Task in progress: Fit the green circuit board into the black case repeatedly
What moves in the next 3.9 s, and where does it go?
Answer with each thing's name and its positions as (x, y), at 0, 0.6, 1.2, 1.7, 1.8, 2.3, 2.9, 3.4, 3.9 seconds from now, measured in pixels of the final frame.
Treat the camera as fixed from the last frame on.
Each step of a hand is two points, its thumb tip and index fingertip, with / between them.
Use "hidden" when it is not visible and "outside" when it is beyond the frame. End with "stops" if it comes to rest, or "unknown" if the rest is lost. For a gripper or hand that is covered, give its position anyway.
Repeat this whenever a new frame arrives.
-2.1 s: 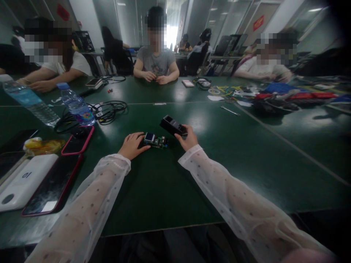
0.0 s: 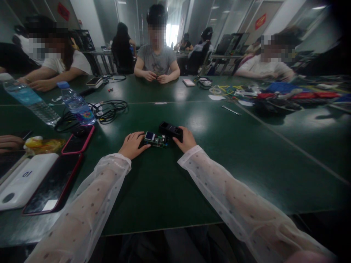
black plastic case: (171, 131) (171, 131) (171, 131) (166, 127) (161, 132) (157, 139) stops
right hand: (174, 138)/(177, 127) (174, 138)/(177, 127) (174, 139)/(178, 127) (169, 138)/(176, 125) (166, 142)/(171, 127) (163, 147)/(163, 133) stops

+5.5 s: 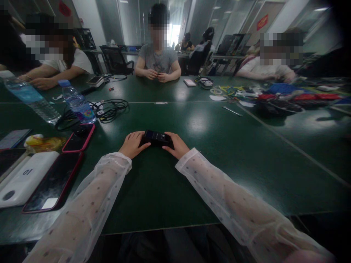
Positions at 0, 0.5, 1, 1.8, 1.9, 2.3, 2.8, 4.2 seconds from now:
black plastic case: (157, 138) (158, 138) (161, 133) (168, 134) stops
right hand: (164, 147)/(164, 133) (164, 147)/(164, 134) (167, 142)/(170, 130) (172, 140)/(174, 129) stops

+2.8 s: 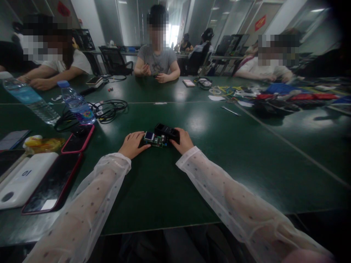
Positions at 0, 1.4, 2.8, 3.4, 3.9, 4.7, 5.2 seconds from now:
black plastic case: (167, 134) (167, 133) (167, 133) (159, 134) (156, 138) stops
right hand: (172, 140)/(173, 129) (171, 140)/(173, 129) (172, 139)/(174, 128) (164, 143)/(166, 129) (163, 147)/(163, 133) stops

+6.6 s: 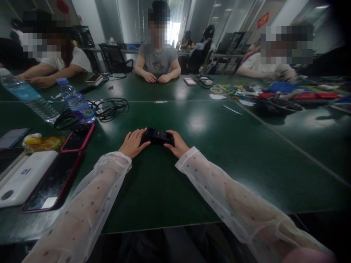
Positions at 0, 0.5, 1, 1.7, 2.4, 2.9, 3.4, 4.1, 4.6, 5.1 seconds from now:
black plastic case: (159, 137) (159, 136) (158, 137) (163, 129) (171, 129) (171, 130) (171, 130) (171, 130) (171, 130) (171, 126)
right hand: (166, 144)/(166, 132) (166, 145)/(165, 132) (165, 145)/(165, 132) (169, 138)/(173, 127) (174, 136)/(178, 127) (174, 136)/(177, 127) (174, 137)/(177, 127) (174, 137)/(177, 127) (174, 137)/(177, 127) (174, 134)/(180, 124)

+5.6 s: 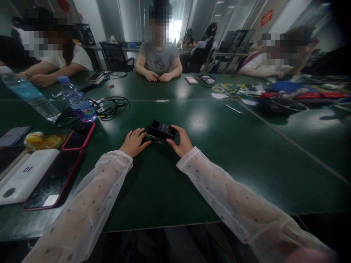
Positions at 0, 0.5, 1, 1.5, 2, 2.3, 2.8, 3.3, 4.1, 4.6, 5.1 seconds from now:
black plastic case: (162, 131) (159, 136) (159, 136) (159, 136) (159, 136) (159, 136) (159, 136) (159, 136) (159, 136) (161, 136) (172, 125)
right hand: (168, 140)/(171, 126) (166, 145)/(166, 131) (166, 144)/(166, 131) (166, 145)/(166, 131) (166, 144)/(166, 131) (166, 144)/(166, 131) (166, 145)/(166, 131) (166, 145)/(166, 131) (166, 145)/(166, 131) (167, 143)/(167, 131) (175, 134)/(180, 124)

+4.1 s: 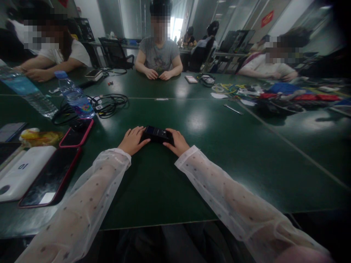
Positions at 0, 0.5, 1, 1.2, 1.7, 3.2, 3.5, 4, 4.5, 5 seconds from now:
black plastic case: (158, 134) (160, 134) (171, 124) (168, 129) (168, 128) (169, 129) (171, 126) (162, 127) (158, 135) (158, 135)
right hand: (165, 143)/(165, 129) (166, 142)/(166, 129) (174, 133)/(179, 122) (173, 136)/(176, 125) (173, 136)/(176, 124) (173, 136)/(175, 124) (175, 134)/(179, 122) (168, 137)/(173, 121) (164, 145)/(164, 130) (164, 145)/(164, 130)

